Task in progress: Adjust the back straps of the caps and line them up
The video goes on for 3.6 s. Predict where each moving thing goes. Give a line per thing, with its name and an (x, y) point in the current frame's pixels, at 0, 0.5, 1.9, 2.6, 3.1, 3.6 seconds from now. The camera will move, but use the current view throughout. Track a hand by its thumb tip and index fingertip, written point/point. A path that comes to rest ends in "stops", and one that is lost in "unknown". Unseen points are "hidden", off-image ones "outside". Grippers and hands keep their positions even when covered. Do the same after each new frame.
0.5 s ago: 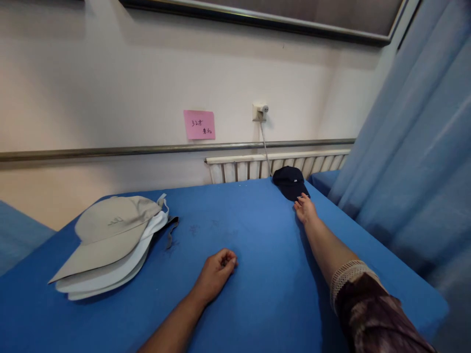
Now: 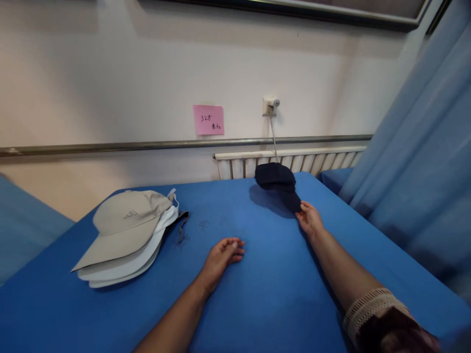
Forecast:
navy baseball cap: (277, 183) (244, 242) (253, 234) stops
left hand: (239, 244)/(240, 242) (212, 237)/(223, 233) (228, 256)/(231, 252) (238, 259)/(241, 251) (222, 242)/(226, 240) (221, 253)/(224, 252)
right hand: (299, 204)/(301, 203) (283, 222)/(286, 212) (240, 257)/(233, 237) (238, 259)/(231, 236) (234, 256)/(227, 243) (240, 249)/(234, 236)

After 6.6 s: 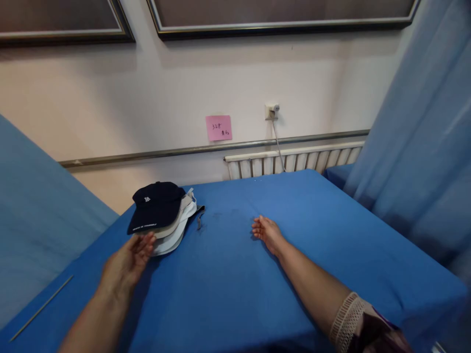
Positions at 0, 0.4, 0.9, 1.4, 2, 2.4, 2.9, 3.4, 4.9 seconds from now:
left hand: (147, 238)/(149, 235) (248, 237)/(247, 237) (242, 235)/(242, 236) (243, 242)/(244, 242) (188, 189)/(212, 216) (200, 182)/(209, 203) (204, 183)/(211, 206) (207, 186)/(213, 209) (160, 214)/(158, 217)
right hand: (259, 214)/(255, 221) (256, 219)/(257, 226) (259, 226)/(258, 234) (256, 237)/(258, 240) (305, 177)/(279, 201) (278, 170)/(269, 193) (275, 172)/(267, 195) (271, 175)/(264, 198) (245, 232)/(248, 237)

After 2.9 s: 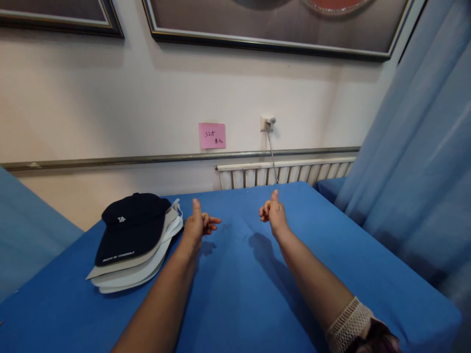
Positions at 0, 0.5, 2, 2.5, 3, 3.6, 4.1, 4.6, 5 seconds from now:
navy baseball cap: (133, 226) (133, 226) (134, 218) (253, 253) (238, 238) (236, 235) (226, 235) (223, 229) (222, 230)
left hand: (196, 200)/(203, 227) (200, 202)/(205, 229) (139, 236)/(137, 241) (211, 237)/(209, 240) (215, 202)/(212, 201) (243, 265)/(245, 256) (217, 261)/(226, 258) (216, 255)/(225, 246) (227, 268)/(236, 261)
right hand: (276, 190)/(267, 214) (271, 193)/(263, 217) (239, 255)/(243, 261) (281, 217)/(273, 227) (263, 232)/(263, 233) (255, 236)/(257, 243) (252, 256)/(243, 259) (248, 253)/(236, 245) (246, 252)/(236, 250)

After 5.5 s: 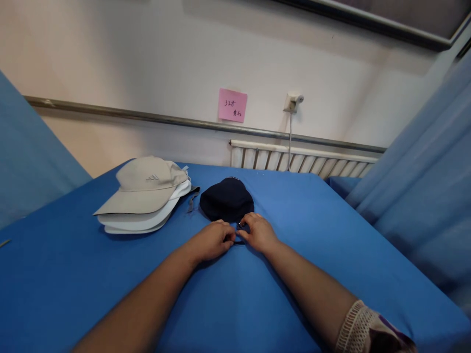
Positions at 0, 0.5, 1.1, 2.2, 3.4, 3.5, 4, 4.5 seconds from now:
left hand: (232, 242)/(233, 246) (232, 223)/(233, 224) (235, 224)/(237, 223) (236, 225)/(239, 225) stops
right hand: (240, 230)/(241, 226) (248, 218)/(249, 223) (248, 231)/(240, 230) (251, 221)/(249, 217) (245, 228)/(245, 221) (244, 230)/(243, 222) (248, 229)/(243, 221) (245, 229)/(240, 227)

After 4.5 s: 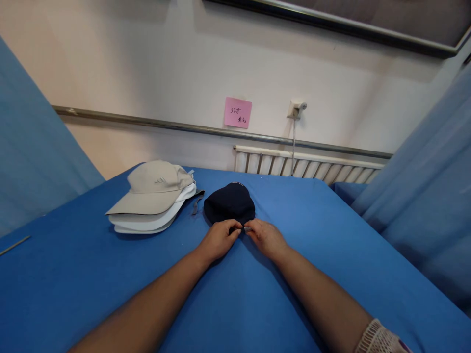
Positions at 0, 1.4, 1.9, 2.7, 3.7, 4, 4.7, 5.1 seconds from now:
left hand: (240, 231)/(244, 232) (237, 228)/(240, 223) (239, 232)/(238, 235) (240, 241)/(240, 235) (241, 236)/(243, 237) (241, 236)/(245, 232) (243, 233)/(242, 230) (241, 232)/(240, 221)
right hand: (248, 232)/(243, 231) (250, 230)/(246, 224) (244, 235)/(241, 231) (258, 226)/(254, 223) (250, 228)/(252, 231) (252, 227)/(254, 231) (255, 223)/(256, 225) (250, 232)/(251, 233)

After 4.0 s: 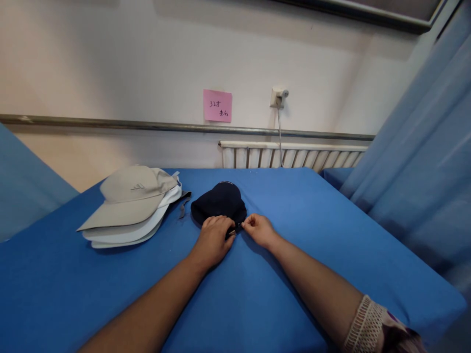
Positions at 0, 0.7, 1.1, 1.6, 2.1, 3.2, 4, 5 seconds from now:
left hand: (231, 236)/(235, 231) (233, 233)/(232, 230) (231, 232)/(229, 221) (230, 229)/(227, 223) (227, 224)/(227, 220) (228, 227)/(230, 222) (230, 226)/(229, 229) (230, 230)/(227, 223)
right hand: (242, 225)/(245, 228) (245, 221)/(247, 223) (240, 231)/(241, 231) (230, 232)/(238, 233) (233, 228)/(238, 232) (233, 228)/(239, 233) (232, 230)/(238, 233) (242, 220)/(246, 224)

